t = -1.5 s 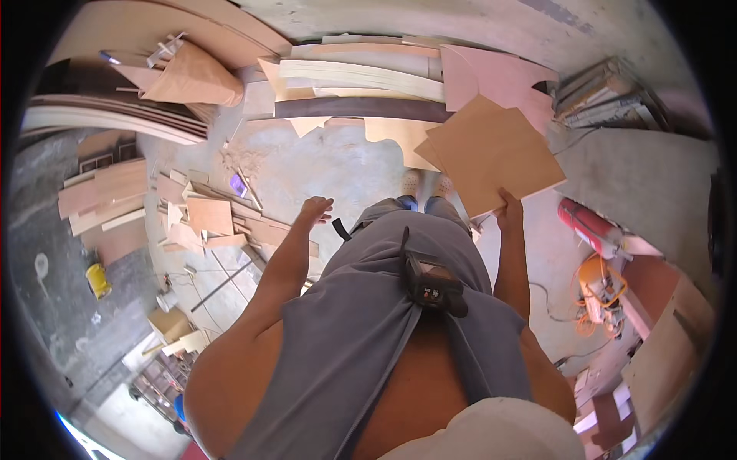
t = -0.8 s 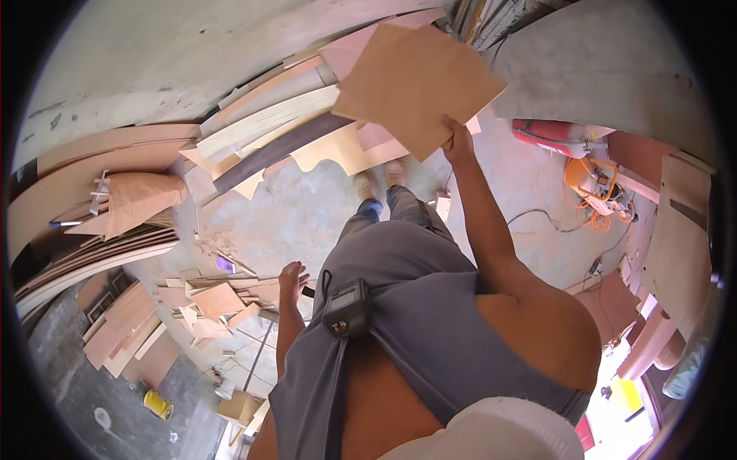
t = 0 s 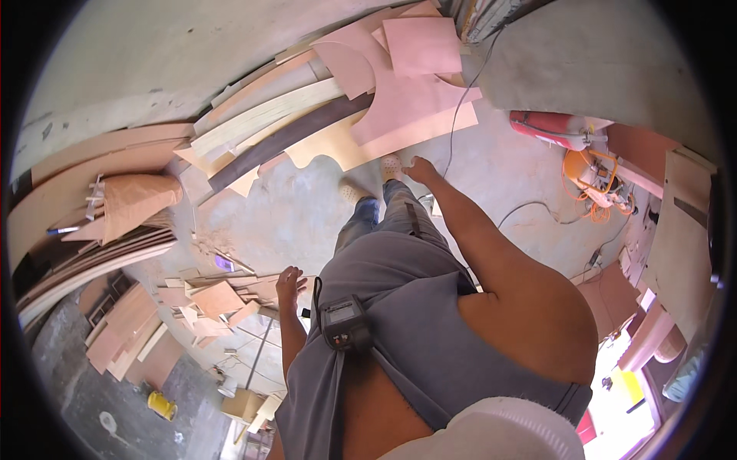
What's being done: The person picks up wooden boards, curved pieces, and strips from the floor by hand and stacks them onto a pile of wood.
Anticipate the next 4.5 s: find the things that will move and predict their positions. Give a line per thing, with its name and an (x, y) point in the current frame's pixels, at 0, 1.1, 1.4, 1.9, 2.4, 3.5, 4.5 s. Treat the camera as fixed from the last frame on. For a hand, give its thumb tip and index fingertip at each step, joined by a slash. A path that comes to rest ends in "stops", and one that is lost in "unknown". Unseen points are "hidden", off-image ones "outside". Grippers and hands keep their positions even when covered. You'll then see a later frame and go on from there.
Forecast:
rectangular pinkish plywood board: (218, 300) (218, 300) (218, 300) (218, 300) (218, 300) (224, 287) (236, 304)
left hand: (296, 267)/(292, 265) (325, 335)/(330, 330) (297, 332)/(304, 328) (240, 338)/(250, 335) (249, 336)/(257, 333) (229, 301)/(239, 303) (231, 325)/(240, 324)
right hand: (400, 169)/(414, 159) (252, 223)/(256, 214) (234, 205)/(239, 198) (181, 278)/(182, 271) (211, 255)/(213, 242) (218, 276)/(218, 264) (222, 300)/(226, 296)

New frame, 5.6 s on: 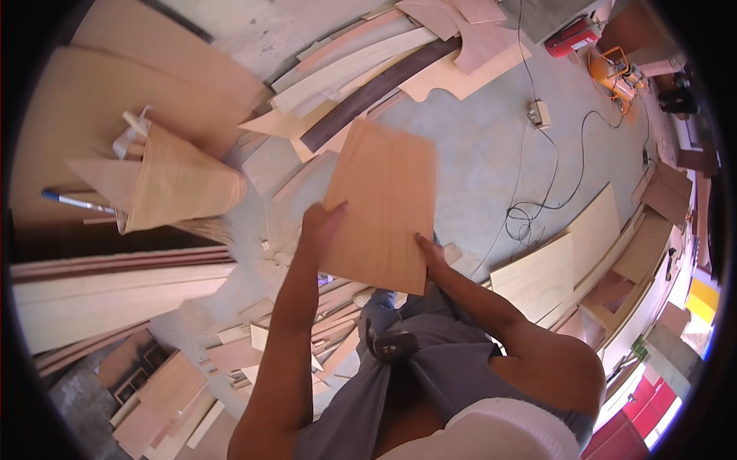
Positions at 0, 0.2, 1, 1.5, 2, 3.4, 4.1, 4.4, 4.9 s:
rectangular pinkish plywood board: (380, 207) (397, 136) (392, 55) stops
left hand: (348, 205)/(337, 215) (362, 117)/(338, 112) (350, 329)/(339, 332) (315, 350)/(321, 346) (332, 379)/(346, 373) (264, 377)/(277, 369) (258, 342)/(268, 340) (282, 340)/(290, 342) (284, 338)/(289, 337)
right hand: (416, 236)/(413, 242) (428, 174)/(423, 181) (469, 228)/(484, 219) (373, 233)/(381, 216) (287, 203)/(296, 192) (189, 347)/(188, 341) (243, 363)/(241, 361) (259, 356)/(257, 355) (269, 359)/(273, 364)

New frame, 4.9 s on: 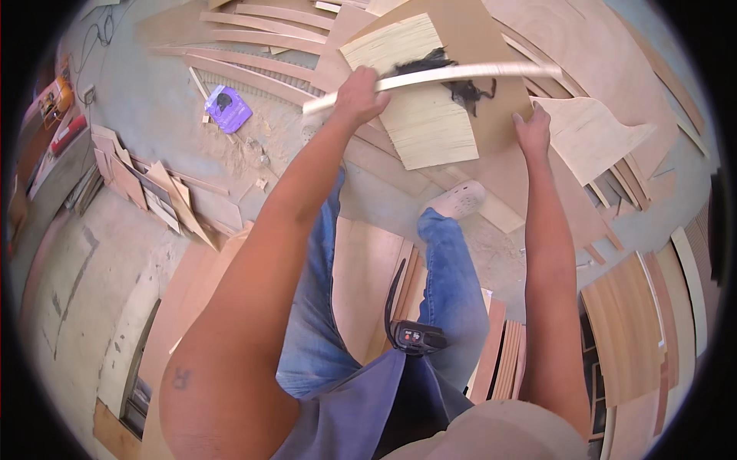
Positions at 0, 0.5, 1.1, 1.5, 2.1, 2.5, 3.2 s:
narrow pale wooden strip: (435, 76) (359, 85) (334, 103) (197, 108) (96, 232) (141, 279) (173, 288)
small pale plywood board: (412, 94) (417, 98) (409, 117) (239, 119) (136, 237) (159, 265) (196, 288)
brown rectangular fibreboard: (481, 63) (488, 86) (497, 129) (610, 220) (180, 411) (179, 168) (112, 110)
black mesh rag: (443, 76) (443, 76) (430, 91) (251, 66) (124, 179) (134, 202) (145, 223)
left hand: (380, 93)/(373, 81) (382, 116)/(375, 113) (371, 128)/(375, 129) (236, 129)/(225, 129) (141, 244)/(146, 239) (156, 276)/(166, 271) (198, 303)/(203, 301)
right hand: (516, 115)/(538, 103) (513, 97)/(532, 95) (514, 159)/(513, 159) (604, 304)/(604, 287) outside (136, 243)/(141, 231) (66, 164)/(75, 134)

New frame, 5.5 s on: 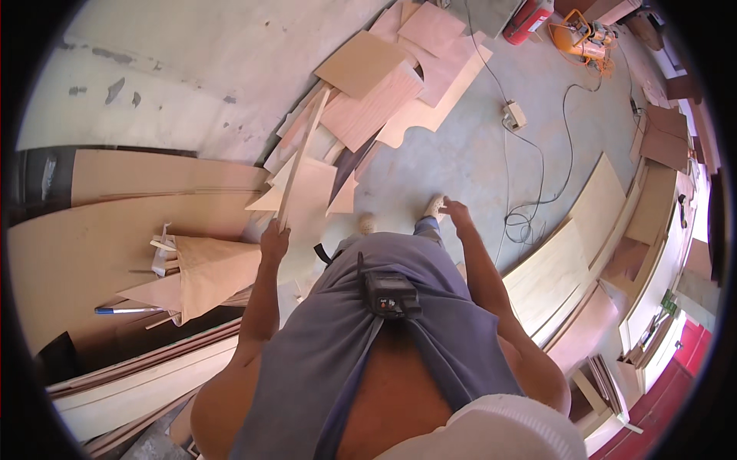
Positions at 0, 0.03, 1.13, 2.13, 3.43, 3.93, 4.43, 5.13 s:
narrow pale wooden strip: (301, 159) (300, 155) (333, 126) (411, 35) hidden hidden hidden hidden
small pale plywood board: (307, 205) (309, 201) (427, 7) outside hidden hidden hidden hidden
left hand: (282, 235)/(273, 228) (287, 227)/(278, 220) (321, 172)/(314, 181) (398, 49)/(393, 35) (448, 305)/(448, 306) (497, 296)/(499, 292) (414, 360)/(419, 356) (311, 420)/(316, 418)
right hand: (433, 198)/(433, 198) (435, 198)/(434, 198) (453, 16)/(451, 28) (419, 31)/(413, 37) (379, 162)/(379, 152) (367, 234)/(363, 227) (288, 321)/(290, 315) (272, 323)/(274, 315)

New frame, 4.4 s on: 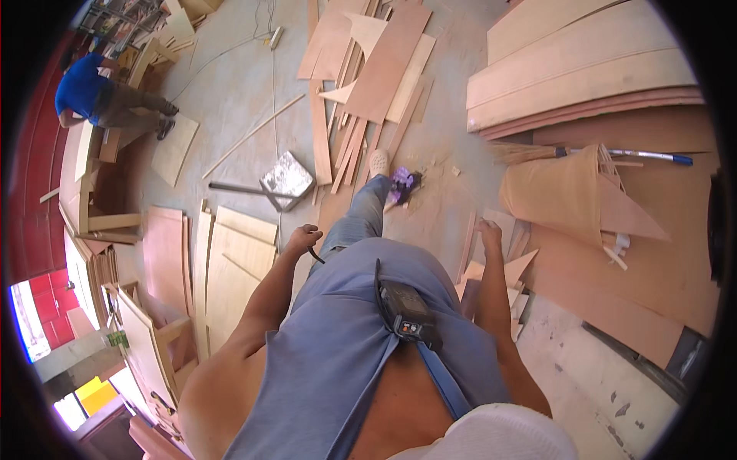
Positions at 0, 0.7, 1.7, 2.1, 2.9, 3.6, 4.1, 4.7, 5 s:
long reddish-brown plywood board: (388, 63) (388, 63) (388, 63) (388, 63) (388, 63) (388, 63) (403, 58) (402, 24) outside
pale plywood piece with curved cutout: (368, 37) (368, 37) (368, 37) (368, 37) (368, 37) (368, 37) (368, 37) (365, 27) (429, 53)
left hand: (319, 232)/(314, 230) (393, 44)/(386, 46) (420, 0)/(418, 8) outside outside/(481, 1) (437, 45)/(445, 53) (427, 59)/(435, 65) (426, 38)/(429, 44) (450, 43)/(459, 53)
right hand: (480, 220)/(478, 221) (491, 175)/(490, 184) outside outside outside (397, 10)/(390, 11) (399, 19)/(390, 18) outside outside

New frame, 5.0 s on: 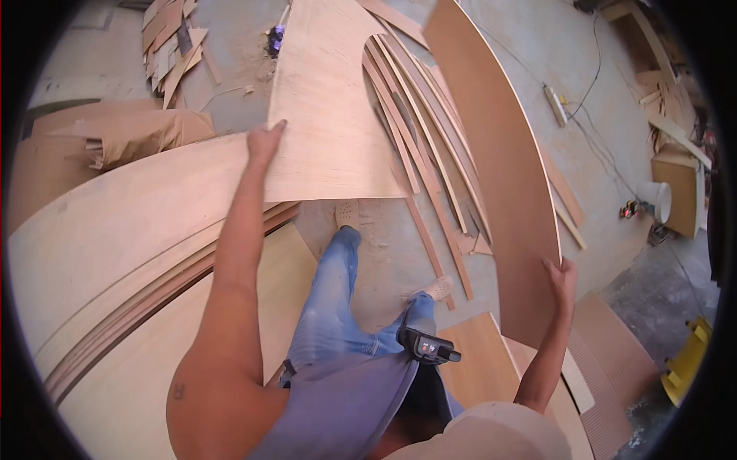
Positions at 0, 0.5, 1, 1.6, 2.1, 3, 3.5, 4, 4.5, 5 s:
long reddish-brown plywood board: (507, 167) (529, 244) (575, 162) (488, 46) outside outside (123, 22) (116, 31) (116, 31) hidden
pale plywood piece with curved cutout: (322, 115) (225, 100) (241, 98) (241, 122) (240, 132) (232, 108) (229, 87) (217, 76) (137, 32) (123, 8)
left hand: (284, 122)/(274, 129) (201, 136)/(196, 145) (216, 151)/(211, 160) (218, 173)/(214, 186) (210, 170)/(210, 181) (184, 69)/(184, 83) (187, 41)/(188, 49) (161, 55)/(160, 62) (109, 50)/(109, 59) unknown
right hand: (547, 261)/(548, 259) (564, 305)/(573, 304) (604, 217)/(610, 218) (590, 121)/(599, 128) outside outside outside outside outside outside

